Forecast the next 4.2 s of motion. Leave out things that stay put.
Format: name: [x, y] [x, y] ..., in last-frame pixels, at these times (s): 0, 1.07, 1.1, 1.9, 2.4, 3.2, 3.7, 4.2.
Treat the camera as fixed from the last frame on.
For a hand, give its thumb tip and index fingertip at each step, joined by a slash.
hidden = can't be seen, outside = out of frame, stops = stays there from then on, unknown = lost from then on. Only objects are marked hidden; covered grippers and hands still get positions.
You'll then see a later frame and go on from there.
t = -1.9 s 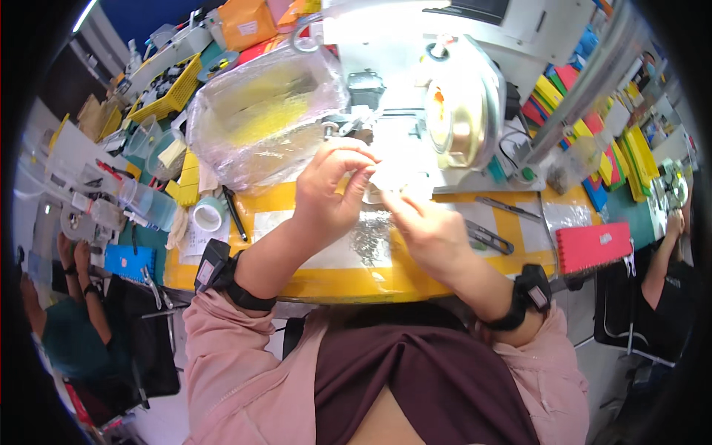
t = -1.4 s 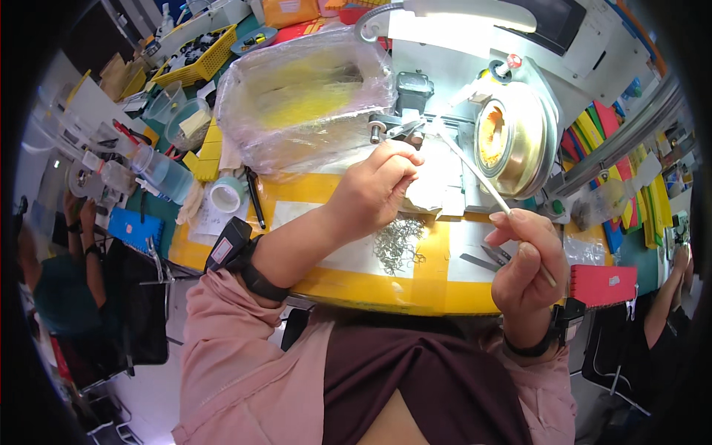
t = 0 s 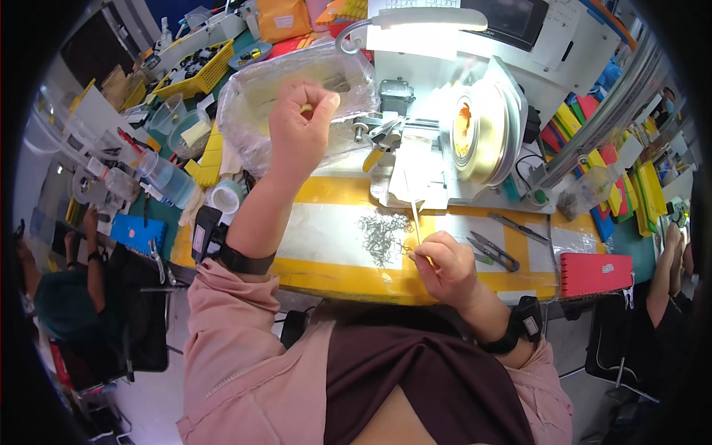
metal tweezers: [518, 228] [521, 232] [517, 231] [546, 226] [546, 223] [544, 224] [542, 222] [566, 241]
left hand: [333, 100]/[327, 106] [356, 150]/[353, 136] [357, 150]/[356, 132] [354, 91]/[346, 99] [381, 115]/[372, 110] [391, 127]/[386, 121] [388, 125]/[384, 121] [386, 120]/[378, 121]
right hand: [418, 256]/[419, 248] [538, 240]/[538, 234] [537, 239]/[537, 234] [529, 218]/[527, 218] [533, 217]/[530, 220] [527, 221]/[527, 223] [526, 219]/[527, 221] [545, 222]/[545, 219]

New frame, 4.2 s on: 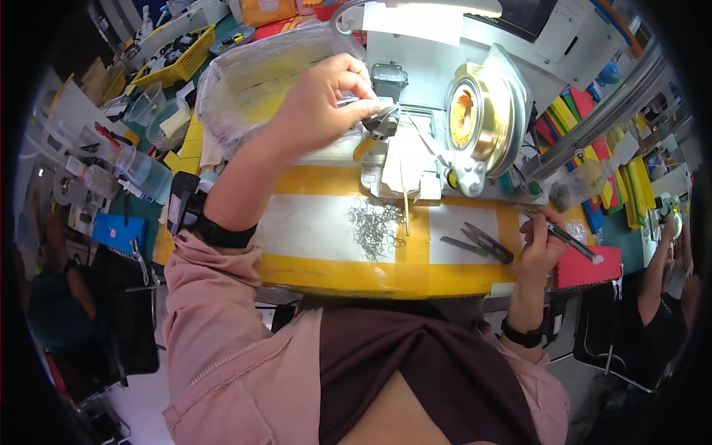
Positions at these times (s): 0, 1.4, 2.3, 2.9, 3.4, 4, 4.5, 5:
metal tweezers: [562, 235] [523, 235] hidden hidden [492, 223] stops
metal clamp with yellow lever: [369, 138] [369, 139] [369, 138] hidden hidden [347, 131] stops
small fishhook with clear line: hidden hidden hidden [403, 111] [436, 177] [429, 174] [423, 188] [426, 184]
left hand: [379, 107]/[370, 108] [293, 59]/[285, 53] [348, 98]/[347, 112] [393, 116]/[385, 87] [412, 184]/[439, 155] [413, 191]/[430, 146] [413, 187]/[418, 162] [415, 186]/[418, 182]
right hand: [539, 214]/[539, 211] [500, 225]/[500, 214] [409, 124]/[409, 127] [419, 99]/[416, 112] [452, 181]/[444, 187] [436, 174]/[428, 181] [434, 175]/[425, 183] [481, 229]/[481, 224]

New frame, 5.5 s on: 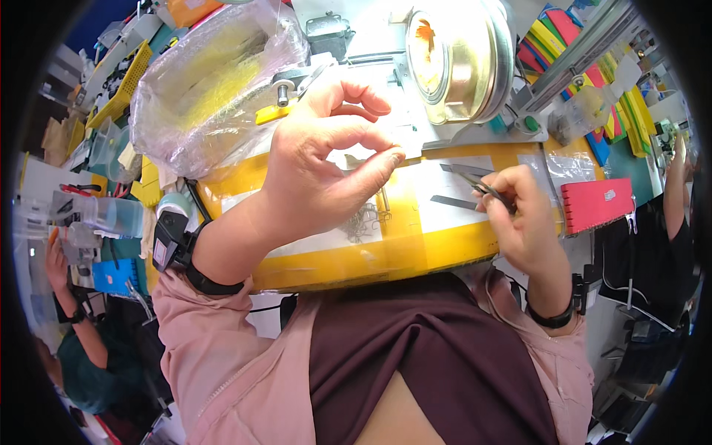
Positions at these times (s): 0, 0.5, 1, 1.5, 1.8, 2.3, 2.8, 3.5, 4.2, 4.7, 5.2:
black thread snips: [487, 190] [435, 165] [503, 195] stops
white glue bottle with teal tip: hidden hidden hidden [629, 75] [672, 128] [501, 19] [489, 25] [507, 23] [669, 99] hidden hidden
small fishhook with clear line: [402, 154] [399, 148] [388, 151] [389, 144] [389, 135] [389, 128] [394, 130] [389, 130] [366, 128] [375, 130] hidden
left hand: [393, 157]/[393, 150] [391, 153]/[391, 147] [373, 145]/[382, 141] [381, 142]/[380, 139] [379, 140]/[372, 143] [382, 133]/[371, 138] [384, 139]/[375, 142] [383, 135]/[369, 141] [363, 126]/[350, 133] [368, 133]/[369, 138] [378, 139]/[386, 129]
right hand: [489, 199]/[493, 189] [430, 179]/[431, 164] [531, 191]/[531, 175] [616, 74]/[620, 88] unknown

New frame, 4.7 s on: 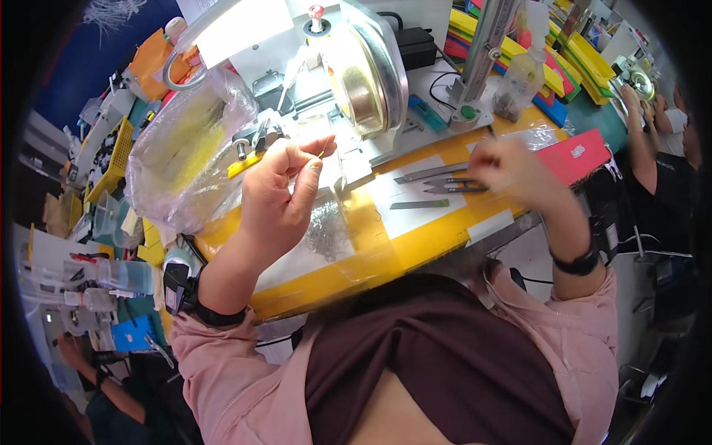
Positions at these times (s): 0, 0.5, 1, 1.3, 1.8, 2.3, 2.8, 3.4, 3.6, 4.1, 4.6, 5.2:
flat blade with green end: [419, 205] [428, 207] [422, 182] [367, 164] [345, 159] [443, 195] [424, 190] stops
small fishhook with clear line: [319, 159] hidden hidden hidden hidden hidden hidden hidden hidden hidden hidden [455, 234]
left hand: [314, 164]/[316, 167] [320, 166]/[321, 156] [327, 162]/[322, 161] [325, 166]/[320, 164] [322, 165]/[319, 163] [327, 161]/[317, 157] [308, 140]/[297, 131] [267, 301]/[242, 269] [353, 167]/[346, 130] [338, 96]/[345, 98] [312, 85]/[330, 98] [374, 166]/[373, 118]
right hand: [479, 166]/[479, 161] [454, 203]/[460, 196] [461, 226]/[444, 184] [400, 207]/[377, 156] [360, 187]/[342, 150] [461, 187]/[472, 184] [455, 66]/[447, 57] [478, 127]/[488, 124] [472, 86]/[480, 96] [463, 53]/[468, 65] [430, 39]/[437, 46] [471, 232]/[474, 226]

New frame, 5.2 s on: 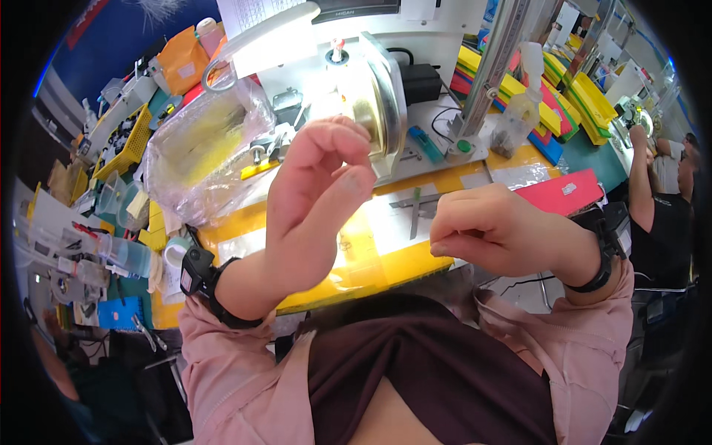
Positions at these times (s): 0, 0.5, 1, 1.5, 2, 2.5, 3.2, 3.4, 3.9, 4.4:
small fishhook with clear line: [432, 248] [430, 208] [383, 194] hidden hidden hidden hidden [474, 281] hidden hidden
metal spring clip: hidden hidden hidden hidden hidden hidden hidden [620, 217] [606, 192] [604, 189]
left hand: [363, 180]/[366, 143] [408, 233]/[420, 207] [365, 196]/[369, 193] [389, 268]/[388, 261] [368, 227]/[369, 222] [377, 222]/[377, 217] [297, 270]/[285, 256] [458, 283]/[464, 276] [516, 249]/[517, 246] [510, 247]/[511, 246]
right hand: [446, 248]/[449, 242] [446, 213]/[443, 209] [484, 135]/[483, 102] [599, 23]/[587, 25] unknown

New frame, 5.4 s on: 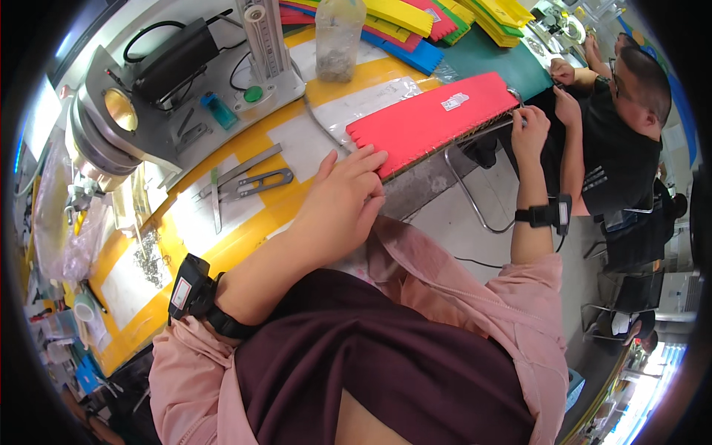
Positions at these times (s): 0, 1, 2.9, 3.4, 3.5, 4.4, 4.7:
left hand: [374, 201]/[373, 198] [369, 222]/[374, 162] [106, 309]/[113, 318] [133, 287]/[130, 284] [141, 278]/[134, 269] [143, 293]/[134, 291] [110, 264]/[97, 246]
right hand: [517, 112]/[522, 110] [528, 116]/[531, 114] [201, 236]/[200, 218] [176, 250]/[184, 242] [146, 259]/[150, 253] [148, 294]/[149, 286] [145, 348]/[143, 358]

